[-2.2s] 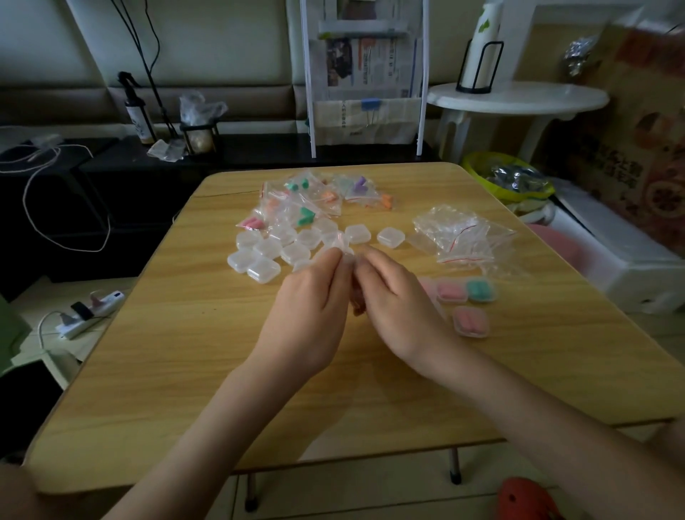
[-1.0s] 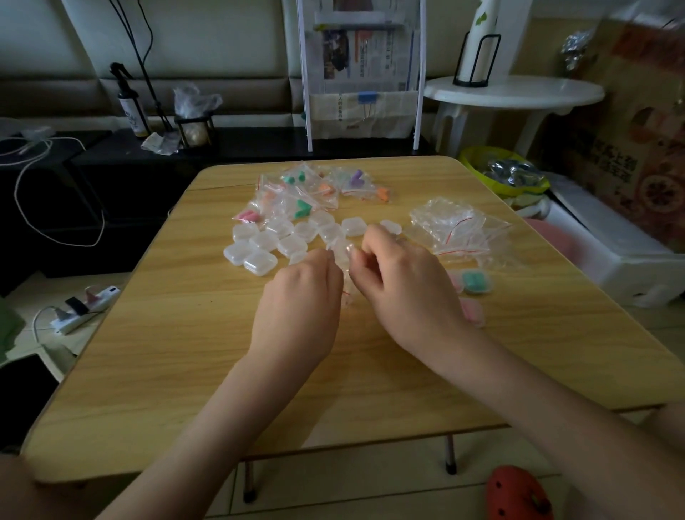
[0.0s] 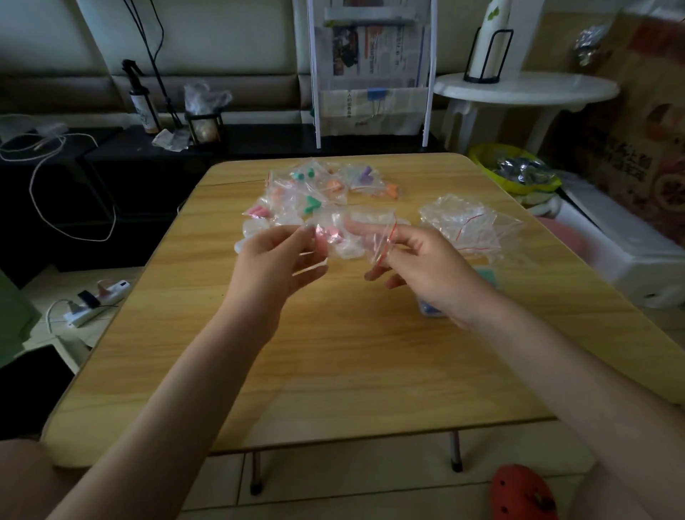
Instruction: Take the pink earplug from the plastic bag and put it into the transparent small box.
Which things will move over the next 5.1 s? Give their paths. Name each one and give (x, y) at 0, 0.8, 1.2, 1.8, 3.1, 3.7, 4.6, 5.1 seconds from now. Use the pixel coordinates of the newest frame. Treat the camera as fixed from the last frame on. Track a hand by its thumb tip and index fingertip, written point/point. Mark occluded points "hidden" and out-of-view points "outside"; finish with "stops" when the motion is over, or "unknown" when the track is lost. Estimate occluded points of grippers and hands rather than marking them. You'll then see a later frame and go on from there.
small clear zip bag: (355, 237) (366, 254) (356, 250) (364, 249) (350, 245) (319, 239) (346, 254) (471, 226)
pair of pink earplugs: (327, 235) (358, 250) (350, 249) (349, 252) (357, 249) (373, 238) (374, 240) hidden
left hand: (311, 228)/(323, 240) (351, 258)/(334, 246) (358, 257)/(343, 247) (343, 250)/(336, 245) (337, 247)/(347, 244) (291, 247)/(306, 251) (327, 262)/(326, 266) (316, 262)/(327, 241)
right hand: (368, 244)/(344, 220) (352, 259)/(349, 243) (354, 257)/(335, 237) (353, 256)/(355, 242) (360, 261)/(352, 243) (374, 251)/(376, 239) (379, 245)/(370, 237) (484, 234)/(461, 223)

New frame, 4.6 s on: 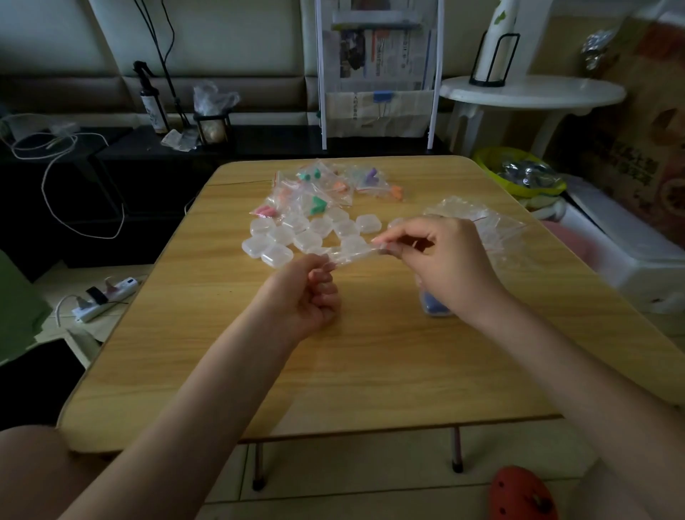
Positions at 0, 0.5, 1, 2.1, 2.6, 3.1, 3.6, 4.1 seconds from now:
small clear zip bag: (351, 253) (474, 228) (486, 233) stops
pair of pink earplugs: (378, 240) hidden hidden (396, 259) (386, 249) (377, 240) (368, 231) (355, 269)
small transparent box: hidden hidden (318, 257) (358, 256) (367, 263) (356, 257) (357, 267) (348, 279)
left hand: (332, 261)/(331, 265) (321, 261)/(332, 240) (350, 249)/(368, 273) (360, 275)/(353, 238) (377, 285)/(360, 246) (369, 279)/(346, 251) (361, 266)/(369, 281) (347, 266)/(366, 276)
right hand: (383, 245)/(374, 237) (487, 236)/(465, 225) (349, 271)/(343, 273) (349, 260)/(360, 249) (362, 243)/(357, 276) (371, 248)/(375, 272) (377, 236)/(355, 232) (353, 268)/(350, 261)

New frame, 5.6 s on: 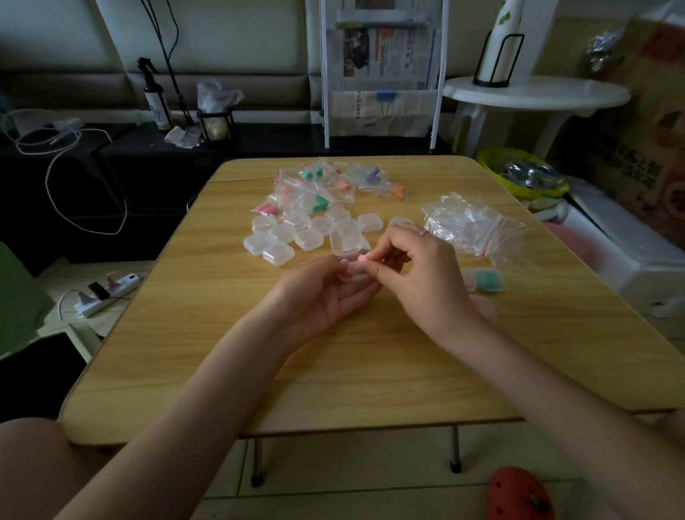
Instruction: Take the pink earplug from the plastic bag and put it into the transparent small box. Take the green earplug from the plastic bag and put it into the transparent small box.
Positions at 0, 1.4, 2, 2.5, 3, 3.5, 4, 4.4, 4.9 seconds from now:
pair of pink earplugs: (362, 261) (408, 239) (517, 310) (508, 313) stops
small transparent box: (354, 266) (408, 239) (516, 310) (508, 313) stops
small clear zip bag: (316, 201) (316, 201) (316, 201) (316, 201) (316, 201) (311, 194) (311, 192) (324, 230) (340, 230)
pair of green earplugs: (320, 204) (320, 204) (320, 204) (320, 204) (320, 204) (322, 203) (325, 202) (327, 248) (340, 256)
small transparent box: (278, 253) (278, 253) (278, 253) (293, 259) (307, 264) (319, 266) stops
left hand: (355, 268)/(380, 257) (353, 258)/(371, 259) (310, 267)/(343, 258) (296, 262)/(296, 236) (317, 267)/(315, 241) (334, 274)/(332, 240) (315, 221)/(325, 213) (313, 227)/(315, 232) (325, 225)/(322, 224)
right hand: (357, 263)/(372, 261) (400, 242)/(399, 236) (502, 336)/(515, 307) (471, 262)/(467, 266) (378, 205)/(366, 189) (306, 190)/(304, 187) (347, 204)/(333, 188) (386, 207)/(382, 207) (367, 224)/(368, 218)

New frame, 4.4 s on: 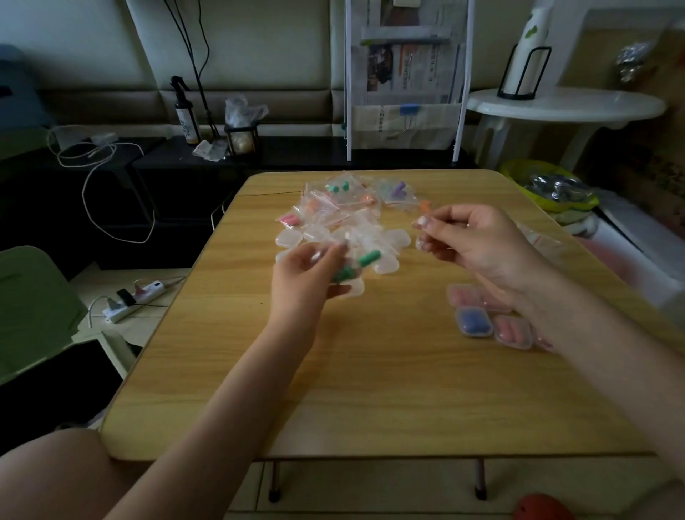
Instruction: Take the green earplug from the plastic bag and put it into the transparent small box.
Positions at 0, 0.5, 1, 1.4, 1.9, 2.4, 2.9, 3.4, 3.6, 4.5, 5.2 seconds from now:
small clear zip bag: (359, 249) (375, 250) (388, 265) (388, 266) (388, 268) (387, 264) (386, 272) (382, 254) (389, 257) (382, 264) (383, 259)
pair of green earplugs: (358, 266) (371, 274) hidden hidden hidden hidden (379, 296) (361, 260) (374, 266) (364, 258) (375, 252)
left hand: (345, 244)/(345, 249) (357, 243)/(353, 242) (390, 251)/(381, 259) (370, 244)/(379, 259) (376, 242)/(380, 261) (379, 244)/(379, 275) (380, 249)/(370, 280) (340, 222)/(336, 230) (357, 256)/(355, 251) (343, 249)/(344, 250) (356, 264)/(357, 261)
right hand: (419, 225)/(414, 225) (400, 242)/(399, 236) (380, 266)/(397, 266) (380, 263)/(398, 267) (374, 257)/(386, 272) (386, 246)/(397, 276) (391, 260)/(389, 258) (398, 257)/(362, 222) (397, 253)/(359, 233) (371, 274)/(366, 239) (370, 260)/(367, 244)

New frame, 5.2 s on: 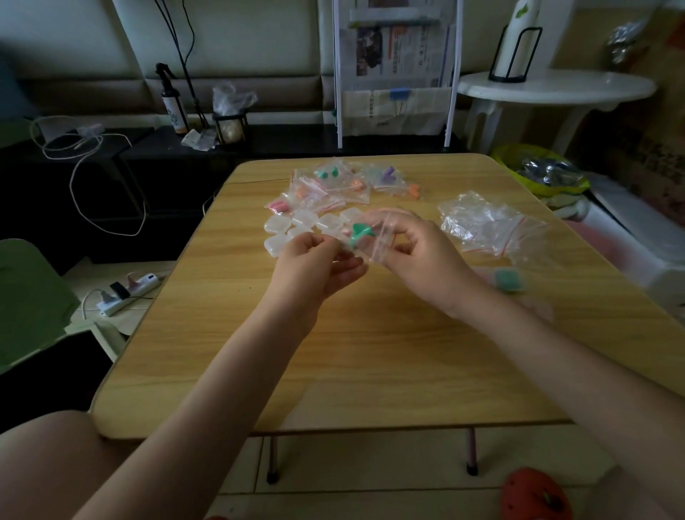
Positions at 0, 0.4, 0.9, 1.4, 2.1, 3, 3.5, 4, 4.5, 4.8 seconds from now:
small clear zip bag: (364, 237) (334, 222) (426, 191) (460, 215) stops
pair of green earplugs: (361, 234) (392, 206) (461, 177) (512, 201) (442, 227) hidden hidden (417, 227) (404, 229) (388, 244)
small transparent box: (335, 266) (335, 266) (335, 266) (338, 274) (366, 256) (383, 252) (411, 279) (374, 252) (379, 256) (382, 258)
left hand: (342, 246)/(343, 243) (302, 239)/(301, 230) (328, 243)/(330, 234) (344, 275)/(346, 257) (387, 275)/(374, 239) (389, 266)/(373, 239) (403, 287)/(415, 250) (379, 263)/(370, 234) (387, 264)/(376, 233) (384, 267)/(380, 234)
right hand: (355, 241)/(352, 226) (388, 211)/(374, 204) (454, 178)/(449, 174) (502, 197)/(497, 213) (421, 222)/(400, 222) (386, 230)/(385, 267) (408, 209)/(423, 263) (411, 230)/(401, 218) (396, 238)/(385, 228) (386, 247)/(385, 230)

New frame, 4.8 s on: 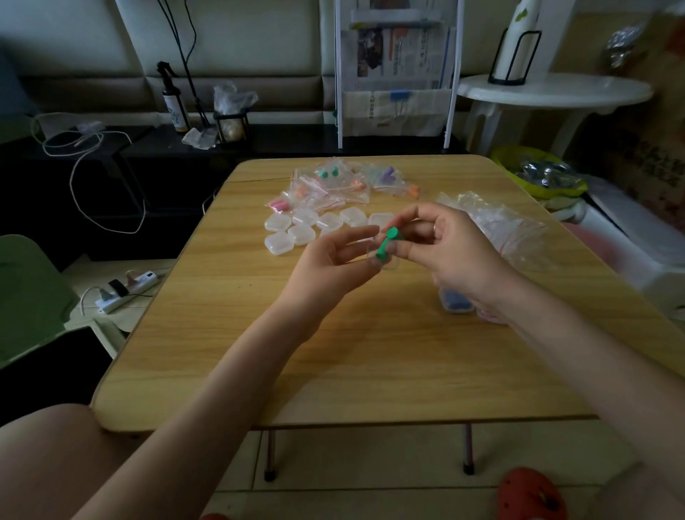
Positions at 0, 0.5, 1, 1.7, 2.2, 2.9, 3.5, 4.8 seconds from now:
pair of green earplugs: (387, 242) (386, 247) (380, 244) (377, 256) (386, 253) (389, 246) (390, 261) (463, 334)
small transparent box: (382, 256) (385, 258) (379, 258) (381, 256) (384, 252) (389, 246) (390, 261) (463, 334)
left hand: (383, 265)/(380, 232) (380, 266)/(384, 233) (374, 257)/(380, 237) (368, 253)/(376, 241) (366, 251)/(364, 227) (372, 255)/(371, 237) (391, 269)/(367, 241) (339, 255)/(342, 240)
right hand: (386, 245)/(384, 229) (388, 246)/(379, 235) (388, 240)/(378, 222) (392, 250)/(374, 243) (405, 220)/(394, 180) (384, 253)/(369, 229) (385, 277)/(358, 236) (461, 321)/(459, 301)

